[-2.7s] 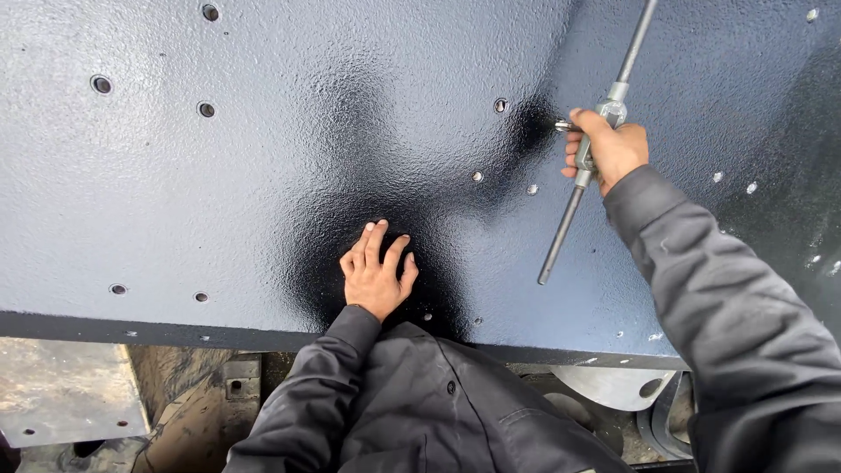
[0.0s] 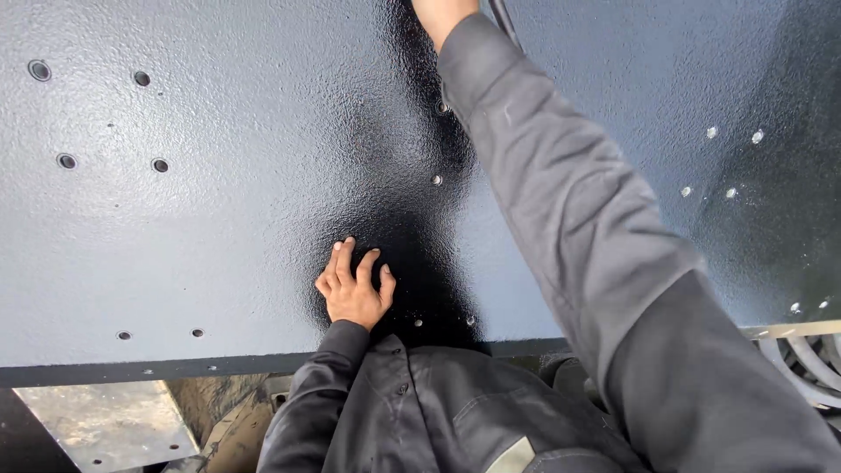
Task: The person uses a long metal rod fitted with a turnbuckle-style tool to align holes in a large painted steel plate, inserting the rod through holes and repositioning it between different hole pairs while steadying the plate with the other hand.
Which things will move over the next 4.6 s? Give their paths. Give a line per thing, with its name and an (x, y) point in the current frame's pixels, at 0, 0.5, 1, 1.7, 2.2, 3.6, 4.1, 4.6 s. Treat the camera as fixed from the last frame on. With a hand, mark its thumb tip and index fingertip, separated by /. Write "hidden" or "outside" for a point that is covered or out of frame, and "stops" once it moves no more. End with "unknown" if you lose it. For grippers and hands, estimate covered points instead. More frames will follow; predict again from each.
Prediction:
long steel tap wrench with tap: hidden (539, 118) (536, 120) (532, 123) (567, 125) (547, 87) (569, 79) (520, 140)
left hand: (386, 262)/(375, 246) (382, 263)/(370, 245) (379, 270)/(368, 252) (382, 274)/(371, 256) (393, 272)/(383, 256) (393, 252)/(382, 230) (369, 230)/(381, 188) (388, 183)/(382, 173)

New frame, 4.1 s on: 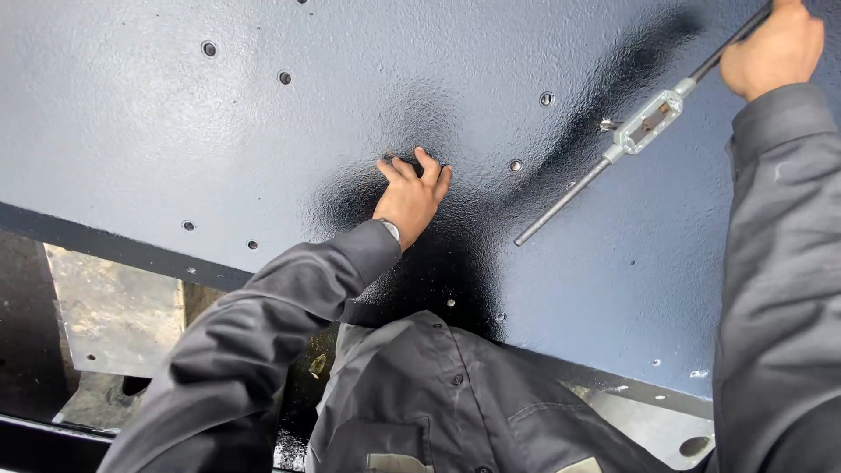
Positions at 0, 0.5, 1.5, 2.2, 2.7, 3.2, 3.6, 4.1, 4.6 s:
long steel tap wrench with tap: (649, 121) (598, 151) (612, 191) (657, 129) (656, 147) (653, 153) (673, 137) (676, 132) (601, 132)
left hand: (424, 201)/(449, 165) (451, 168)/(448, 158) (393, 261)/(391, 185) (410, 258)/(407, 166) (397, 258)/(398, 163) (407, 233)/(412, 136) (410, 229)/(411, 132) (410, 234)/(413, 135) (406, 237)/(415, 140)
right hand: (753, 57)/(766, 38) (606, 64)/(597, 40) (598, 262)/(598, 253) (671, 114)/(682, 110) (663, 171)/(664, 176) (656, 166)/(625, 145) (671, 122)/(648, 169) (668, 155)/(672, 119) (607, 135)/(587, 127)

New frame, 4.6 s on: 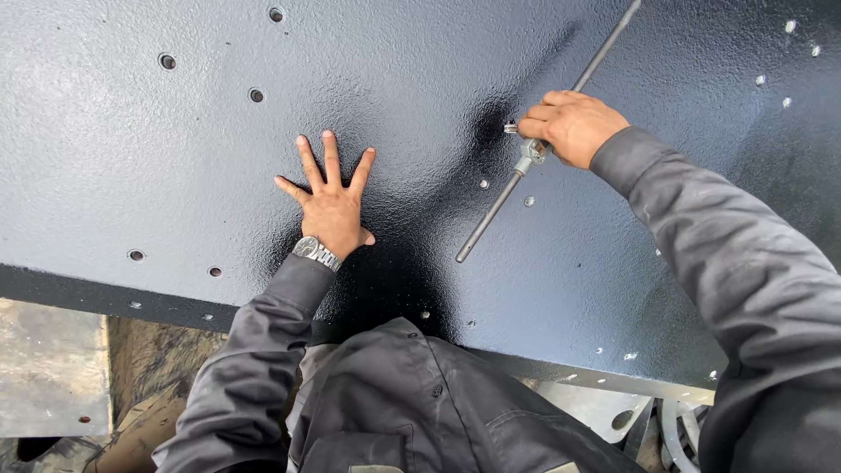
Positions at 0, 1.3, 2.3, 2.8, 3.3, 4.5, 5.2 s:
long steel tap wrench with tap: (543, 137) (548, 125) (522, 102) (496, 88) (514, 69) (506, 80) (510, 80)
left hand: (369, 246)/(373, 149) (369, 247)/(375, 155) (402, 191)/(386, 152) outside (410, 95)/(416, 63) (613, 108)/(605, 79) (561, 24)/(561, 17)
right hand: (548, 140)/(531, 132) (519, 130)/(522, 135) (535, 97)/(503, 130) (583, 227)/(613, 215) stops

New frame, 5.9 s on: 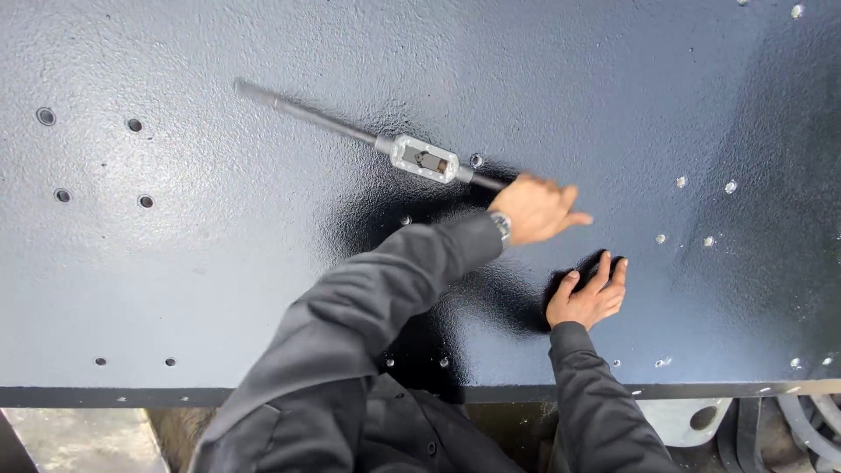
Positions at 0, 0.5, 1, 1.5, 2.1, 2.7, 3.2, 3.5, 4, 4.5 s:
long steel tap wrench with tap: (424, 159) (395, 157) (388, 155) (394, 157) (403, 152) (419, 168) (421, 132) (349, 175) (399, 289) (408, 251)
left hand: (568, 213)/(539, 197) (347, 235)/(331, 251) (348, 123)/(325, 133) (390, 107)/(353, 124) (412, 158)/(384, 124) (404, 201)/(438, 130) (432, 156)/(418, 128) (379, 172)/(365, 168) (373, 352)/(366, 317) (230, 348)/(190, 278)
right hand: (571, 270)/(607, 251) (564, 268)/(599, 248) (567, 268)/(602, 248) (570, 269)/(605, 249) (575, 270)/(611, 251) (579, 272)/(615, 252) (577, 272)/(611, 253) (558, 262)/(588, 246) (390, 277)/(362, 253) (386, 269)/(382, 234)

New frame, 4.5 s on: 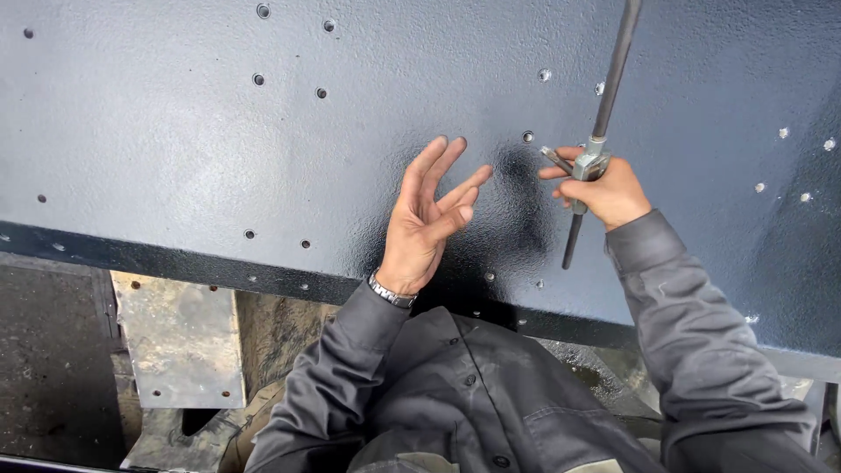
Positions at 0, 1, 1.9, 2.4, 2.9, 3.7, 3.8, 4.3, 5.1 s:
long steel tap wrench with tap: (589, 169) (579, 157) (574, 144) (586, 150) (558, 153) (568, 146) (580, 154) (552, 175) (552, 176)
left hand: (464, 212)/(439, 138) (365, 201)/(377, 198) (427, 208)/(436, 205) (405, 179)/(403, 161) (385, 202)/(378, 191) (376, 221)/(375, 215) (379, 222)/(379, 217) (387, 223)/(386, 217) (361, 237)/(361, 232)
right hand: (563, 183)/(556, 153) (569, 166)/(560, 155) (553, 131)/(557, 139) (558, 170)/(560, 141) (620, 157)/(645, 122) (591, 200)/(592, 219) (531, 210)/(509, 227) (632, 83)/(642, 98) (608, 88)/(630, 118)

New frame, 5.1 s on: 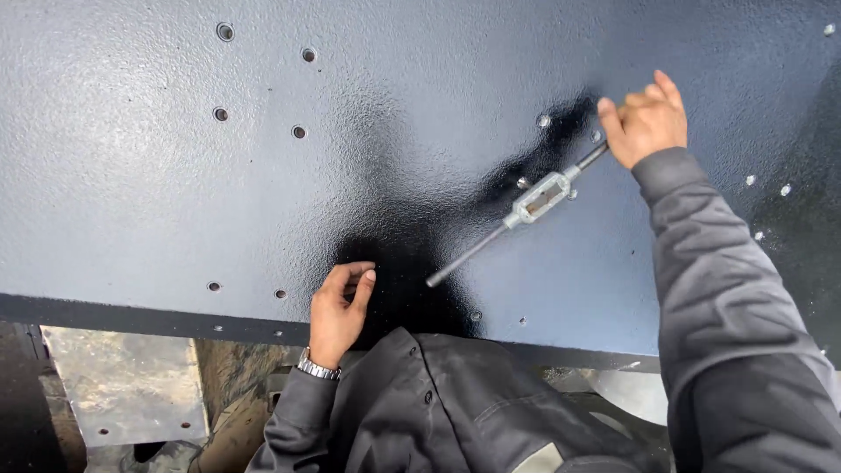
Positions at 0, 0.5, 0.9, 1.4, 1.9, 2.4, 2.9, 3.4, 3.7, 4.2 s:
long steel tap wrench with tap: (541, 197) (552, 179) (533, 155) (543, 188) (533, 149) (532, 139) (539, 138) (525, 173) (563, 235) (542, 284)
left hand: (371, 280)/(369, 273) (392, 286)/(389, 278) (368, 280)/(364, 273) (375, 276)/(371, 268) (362, 275)/(359, 268) (365, 295)/(362, 287) (362, 293)/(359, 285) (366, 288)/(362, 280) (377, 283)/(374, 276) (380, 284)/(356, 223)
right hand: (591, 117)/(610, 141) (499, 51)/(471, 44) (494, 258)/(494, 266) (487, 222)/(487, 209) (503, 220)/(511, 214) (524, 176)/(525, 174) (508, 156)/(519, 174) (511, 193)/(510, 164) (554, 253)/(542, 237) (535, 306)/(519, 267)

